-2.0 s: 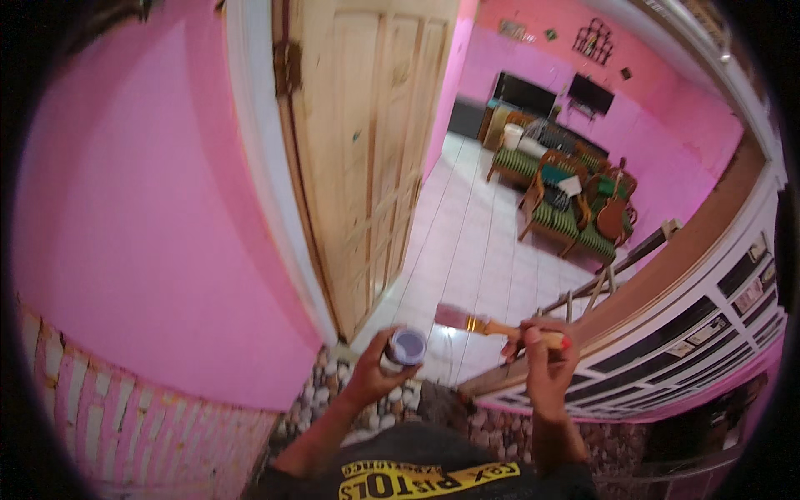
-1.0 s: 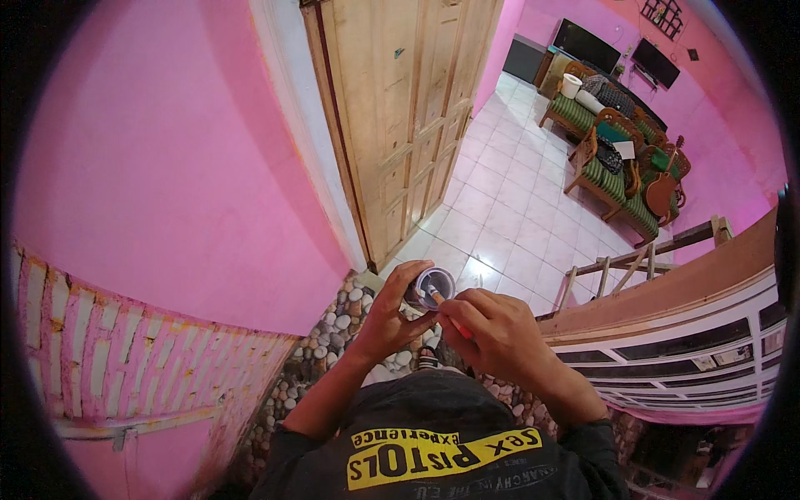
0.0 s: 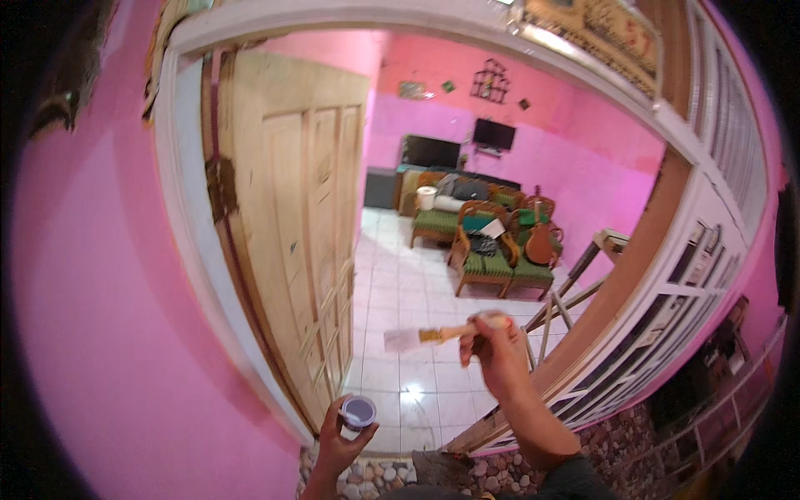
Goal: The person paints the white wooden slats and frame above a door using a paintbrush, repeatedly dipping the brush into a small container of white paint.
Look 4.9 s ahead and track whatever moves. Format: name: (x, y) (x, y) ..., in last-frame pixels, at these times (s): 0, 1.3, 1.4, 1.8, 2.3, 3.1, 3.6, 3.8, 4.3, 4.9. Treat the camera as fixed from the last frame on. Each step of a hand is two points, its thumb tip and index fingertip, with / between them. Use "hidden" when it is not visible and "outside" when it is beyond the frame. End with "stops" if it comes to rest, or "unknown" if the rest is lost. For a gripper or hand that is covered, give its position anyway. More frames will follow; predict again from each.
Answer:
small paint can: (358, 414) (345, 426) (346, 427) (353, 432) (349, 437) (346, 435) (341, 434) (341, 436) (337, 438) (354, 442)
wooden paintbrush with red tip: (448, 332) (532, 88) (546, 76) (544, 79) (492, 54) (540, 55) (476, 51) (338, 49) (314, 55) (413, 249)
left hand: (378, 426)/(352, 398) (361, 436)/(343, 409) (363, 439)/(345, 409) (369, 443)/(351, 415) (368, 449)/(351, 425) (361, 446)/(344, 423) (358, 445)/(341, 422) (358, 447)/(341, 421) (356, 450)/(339, 423) (369, 455)/(356, 432)
right hand: (484, 317)/(474, 318) (521, 111)/(538, 94) (530, 93)/(552, 75) (524, 109)/(549, 83) (481, 79)/(494, 61) (525, 86)/(546, 55) (458, 91)/(468, 54) (336, 87)/(338, 47) (311, 95)/(301, 53) (413, 276)/(424, 255)

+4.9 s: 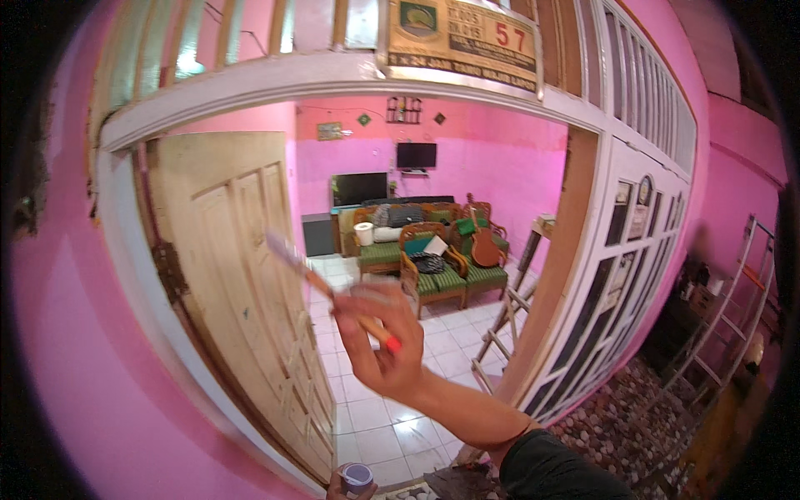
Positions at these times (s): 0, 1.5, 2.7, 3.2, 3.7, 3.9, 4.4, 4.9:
small paint can: (356, 479) (394, 467) (442, 463) (473, 493) outside outside (547, 458) (559, 448)
wooden paintbrush with red tip: (332, 294) (445, 431) (465, 412) (480, 455) (530, 455) (535, 452) (584, 385) (606, 407)
left hand: (375, 487)/(355, 469) (410, 479)/(392, 458) (462, 467)/(434, 454) outside outside outside (560, 454)/(536, 457) (568, 446)/(549, 442)
right hand: (340, 316)/(343, 297) (458, 426)/(451, 428) (478, 403)/(470, 407) (489, 439)/(485, 450) (541, 443)/(530, 449) (543, 438)/(534, 445) (592, 374)/(584, 377) (610, 405)/(608, 399)

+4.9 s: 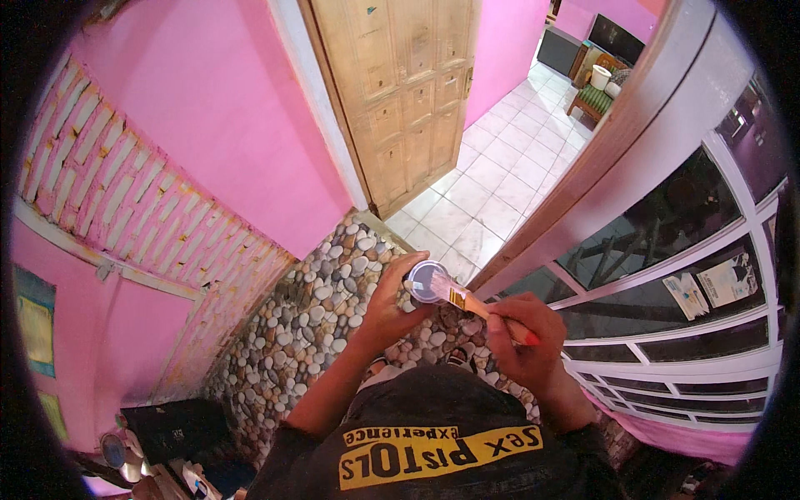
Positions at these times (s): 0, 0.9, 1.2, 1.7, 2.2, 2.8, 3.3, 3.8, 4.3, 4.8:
small paint can: (426, 282) (414, 264) (450, 245) (500, 220) (536, 187) (545, 179) (511, 195) (492, 207) (483, 206) (476, 217)
wooden paintbrush with red tip: (482, 309) (438, 271) (496, 256) (544, 261) (573, 250) (647, 191) (641, 157) (655, 123) (663, 81) (679, 58)
left hand: (437, 303)/(425, 255) (419, 289)/(417, 243) (456, 271)/(458, 224) (496, 245)/(515, 208) (523, 210)/(549, 179) (535, 201)/(555, 170) (499, 215)/(522, 189) (480, 227)/(504, 203) (470, 226)/(497, 205) (462, 234)/(489, 215)
right hand: (490, 320)/(497, 306) (438, 278)/(446, 272) (512, 258)/(512, 257) (572, 275)/(566, 273) (600, 277)/(593, 272) (663, 214)/(665, 217) (655, 174)/(663, 171) (672, 134)/(673, 126) (683, 79)/(691, 80) (694, 50)/(699, 48)

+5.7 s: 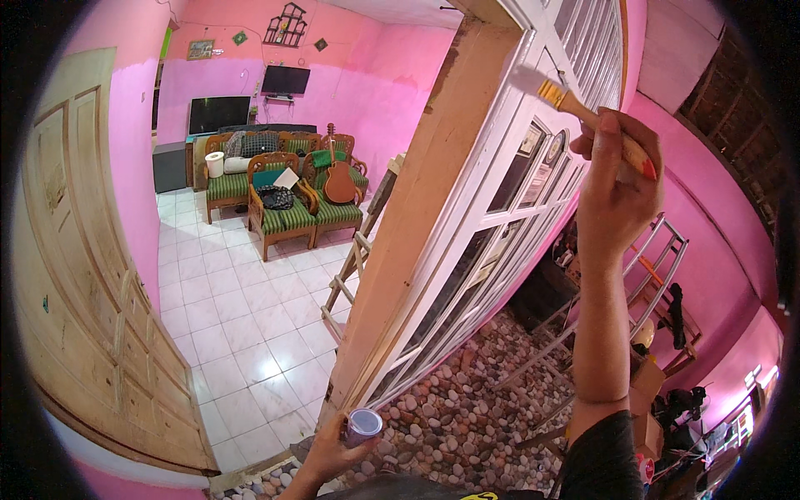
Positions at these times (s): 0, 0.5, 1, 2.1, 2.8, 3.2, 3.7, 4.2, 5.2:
small paint can: (364, 426) (360, 426) (360, 426) (363, 424) (358, 420) (357, 411) (370, 416) (370, 416) (370, 383)
wooden paintbrush with red tip: (581, 112) (537, 210) (490, 280) (548, 170) (489, 268) (434, 399) (389, 422) (393, 414) (442, 335)
left hand: (378, 442)/(362, 415) (377, 445)/(357, 415) (376, 445)/(357, 417) (378, 442)/(361, 412) (373, 438)/(354, 410) (368, 427)/(352, 390) (377, 437)/(364, 400) (380, 433)/(365, 399) (387, 401)/(367, 371)
right hand: (603, 128)/(601, 120) (541, 224)/(551, 217) (493, 274)/(502, 267) (551, 185)/(556, 176) (501, 290)/(505, 283) (446, 404)/(449, 396) (388, 432)/(387, 418) (389, 419)/(392, 410) (464, 326)/(458, 328)

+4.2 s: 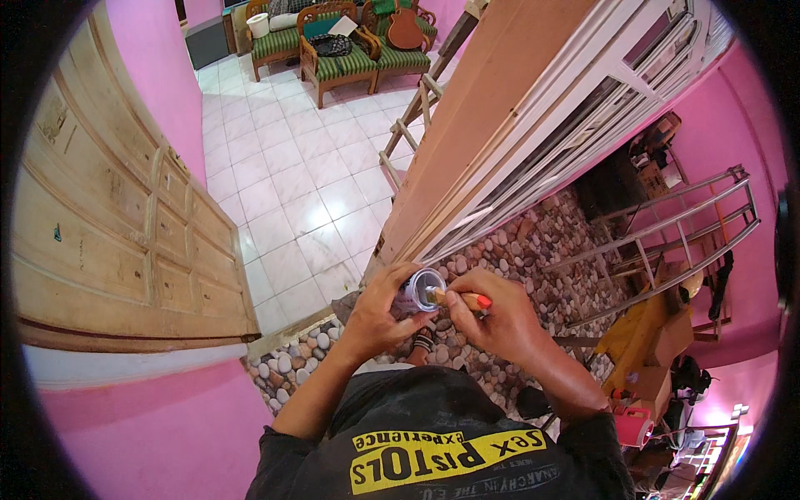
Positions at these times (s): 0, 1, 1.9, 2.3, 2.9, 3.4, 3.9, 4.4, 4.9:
small paint can: (424, 291) (430, 248) (403, 283) (402, 290) (412, 299) (407, 298) (404, 298) (402, 298) (392, 298)
wooden paintbrush with red tip: (455, 297) (540, 200) (603, 160) (622, 127) (703, 65) hidden hidden hidden (513, 229)
left hand: (432, 315)/(421, 268) (448, 274)/(429, 230) (421, 306)/(403, 265) (419, 313)/(402, 273) (423, 320)/(410, 280) (425, 324)/(406, 281) (424, 323)/(406, 278) (421, 324)/(403, 278) (407, 322)/(392, 285)
right hand: (449, 303)/(454, 291) (572, 195)/(562, 196) (612, 192)/(623, 181) (627, 160)/(634, 156) (709, 81)/(714, 80) unknown

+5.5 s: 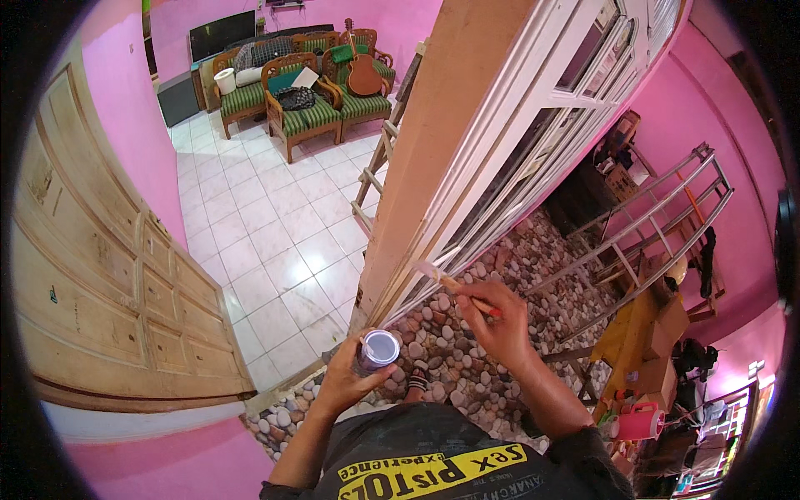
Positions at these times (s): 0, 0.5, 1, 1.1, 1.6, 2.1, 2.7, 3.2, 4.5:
small paint can: (379, 350) (374, 357) (396, 357) (401, 358) (399, 362) (398, 352) (412, 361) (410, 354) (398, 337)
wooden paintbrush with red tip: (458, 289) (490, 252) (515, 219) (497, 250) (507, 243) (498, 315) (451, 362) (450, 343) (495, 249)
left hand: (394, 370)/(377, 336) (392, 375)/(372, 341) (417, 373)/(391, 343) (422, 374)/(396, 343) (421, 377)/(394, 346) (418, 367)/(389, 335) (423, 381)/(406, 340) (427, 374)/(404, 334) (419, 353)/(390, 321)
right hand: (465, 299)/(465, 288) (504, 265)/(504, 253) (522, 238)/(527, 222) (499, 258)/(502, 240) (513, 248)/(514, 232) (515, 314)/(514, 301) (457, 375)/(447, 358) (456, 356)/(448, 340) (503, 245)/(502, 239)

